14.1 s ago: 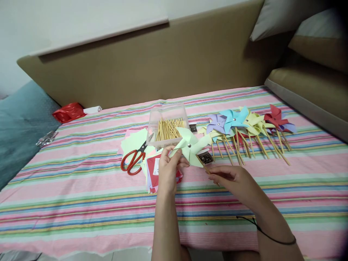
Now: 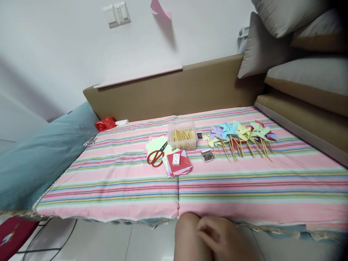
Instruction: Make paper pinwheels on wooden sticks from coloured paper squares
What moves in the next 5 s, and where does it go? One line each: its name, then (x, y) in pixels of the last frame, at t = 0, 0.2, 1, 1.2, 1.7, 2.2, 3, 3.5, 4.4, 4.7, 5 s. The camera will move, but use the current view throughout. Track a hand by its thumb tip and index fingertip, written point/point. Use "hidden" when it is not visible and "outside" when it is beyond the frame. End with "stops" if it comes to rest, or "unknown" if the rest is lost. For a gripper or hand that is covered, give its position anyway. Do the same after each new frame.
red paper square with diagonal cuts: (180, 164) (180, 164) (180, 162) (181, 160) (209, 149) (221, 147) (210, 162) (207, 154) (201, 156) stops
small white labelled box: (176, 159) (176, 159) (171, 159) (167, 160) (177, 161) (178, 154) stops

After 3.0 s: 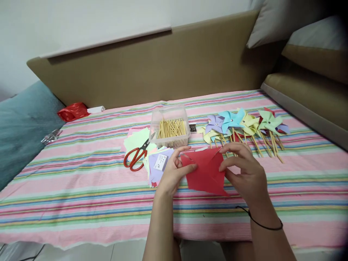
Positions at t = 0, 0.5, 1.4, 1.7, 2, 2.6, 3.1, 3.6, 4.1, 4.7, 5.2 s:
red paper square with diagonal cuts: (206, 170) (202, 158) (193, 160) (195, 161) (193, 160) (191, 160) (193, 161) (194, 159) (200, 166) (203, 173) (203, 176)
left hand: (199, 164)/(191, 148) (202, 159)/(189, 144) (196, 155)/(188, 147) (196, 155)/(189, 148) (193, 153)/(182, 146) (192, 153)/(181, 147) (194, 154)/(186, 149) (193, 153)/(184, 148) (205, 169)/(202, 153) (203, 163)/(206, 152) (201, 161)/(199, 168)
right hand: (222, 162)/(221, 173) (220, 159)/(217, 163) (205, 162)/(212, 150) (205, 160)/(210, 149) (205, 159)/(213, 150) (208, 156)/(215, 149) (204, 160)/(211, 150) (204, 160)/(206, 154) (203, 165)/(202, 156) (205, 164)/(206, 149) (206, 162)/(207, 146)

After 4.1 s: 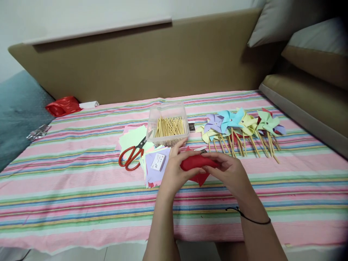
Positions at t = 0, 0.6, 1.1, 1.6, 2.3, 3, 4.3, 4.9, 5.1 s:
red paper square with diagonal cuts: (198, 166) (202, 173) (203, 177) (202, 176) (201, 178) (205, 178) (202, 157) (207, 160) (209, 161)
left hand: (205, 169)/(202, 153) (203, 163)/(206, 152) (202, 162)/(198, 169) (203, 163)/(200, 168) (202, 165)/(199, 173) (203, 168)/(200, 166) (192, 158)/(187, 155) (197, 168)/(199, 159) (198, 169)/(206, 168)
right hand: (203, 165)/(202, 156) (205, 164)/(206, 150) (207, 163)/(206, 146) (205, 165)/(207, 144) (207, 166)/(207, 142) (206, 169)/(208, 145) (207, 159)/(207, 153) (211, 162)/(209, 150) (211, 162)/(209, 150)

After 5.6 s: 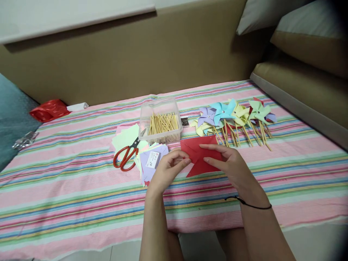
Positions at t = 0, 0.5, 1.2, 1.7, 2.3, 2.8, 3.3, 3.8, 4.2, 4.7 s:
red paper square with diagonal cuts: (200, 155) (196, 154) (195, 154) (196, 151) (193, 151) stops
left hand: (192, 159)/(191, 161) (196, 154)/(183, 150) (196, 154)/(176, 141) (195, 150)/(180, 143) (191, 149)/(174, 143) (192, 150)/(176, 143) (193, 150)/(177, 142) (191, 150)/(175, 142) stops
right hand: (203, 157)/(200, 145) (200, 155)/(196, 147) (198, 153)/(196, 147) (199, 149)/(200, 136) (207, 145)/(208, 140) (205, 147)/(202, 144) (202, 149)/(198, 147) (217, 138)/(206, 141) (207, 149)/(206, 149) (205, 151)/(206, 146)

